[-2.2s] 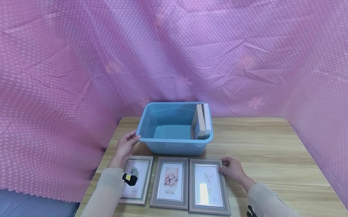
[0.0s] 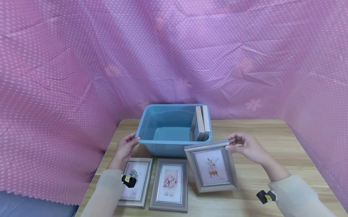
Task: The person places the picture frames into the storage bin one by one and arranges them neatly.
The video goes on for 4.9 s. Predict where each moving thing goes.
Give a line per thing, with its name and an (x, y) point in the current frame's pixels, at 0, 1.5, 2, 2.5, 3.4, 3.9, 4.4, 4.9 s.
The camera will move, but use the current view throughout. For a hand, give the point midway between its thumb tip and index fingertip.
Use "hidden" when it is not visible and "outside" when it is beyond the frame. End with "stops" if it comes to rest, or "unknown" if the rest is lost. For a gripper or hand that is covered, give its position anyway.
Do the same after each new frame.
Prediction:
gray picture frame with potted plant print: (212, 167) (186, 103) (184, 103) (185, 110) (186, 119) (187, 120) (188, 121) (191, 122)
right hand: (223, 144) (210, 98) (202, 104) (194, 113) (188, 124) (188, 128) (187, 129) (190, 130)

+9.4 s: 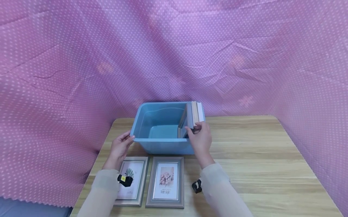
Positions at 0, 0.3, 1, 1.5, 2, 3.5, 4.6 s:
left hand: (131, 133) (131, 133) (132, 133) (131, 134) (131, 135) (125, 134) (121, 156)
right hand: (189, 126) (193, 121) (205, 113) (207, 118) (204, 124) stops

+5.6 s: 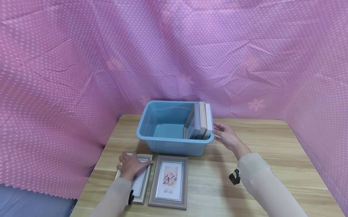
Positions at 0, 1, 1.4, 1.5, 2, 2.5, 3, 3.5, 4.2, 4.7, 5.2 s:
silver picture frame with green leaf print: (132, 177) (132, 178) (130, 178) (130, 176) (126, 172) (125, 164) (121, 151) (115, 133) (118, 101) (141, 96) (163, 104)
left hand: (141, 156) (142, 155) (141, 155) (141, 154) (136, 149) (132, 147) (123, 143) (116, 129) (121, 102) (146, 98) (164, 105)

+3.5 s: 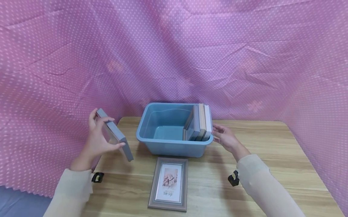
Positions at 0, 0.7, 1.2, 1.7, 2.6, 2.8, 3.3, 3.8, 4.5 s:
silver picture frame with green leaf print: (115, 135) (118, 103) (141, 98) (162, 106) (175, 120) (177, 120) (180, 121) (180, 123) (186, 121)
left hand: (116, 131) (121, 104) (146, 100) (164, 107) (177, 122) (179, 123) (181, 125) (181, 127) (186, 126)

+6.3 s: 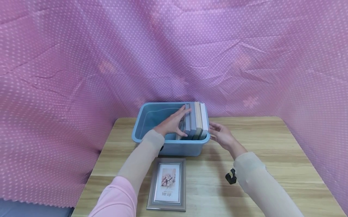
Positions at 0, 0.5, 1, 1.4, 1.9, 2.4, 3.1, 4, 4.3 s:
left hand: (187, 121) (184, 120) (172, 121) (165, 132) (161, 148) (162, 159) (171, 163) (173, 159) (174, 158)

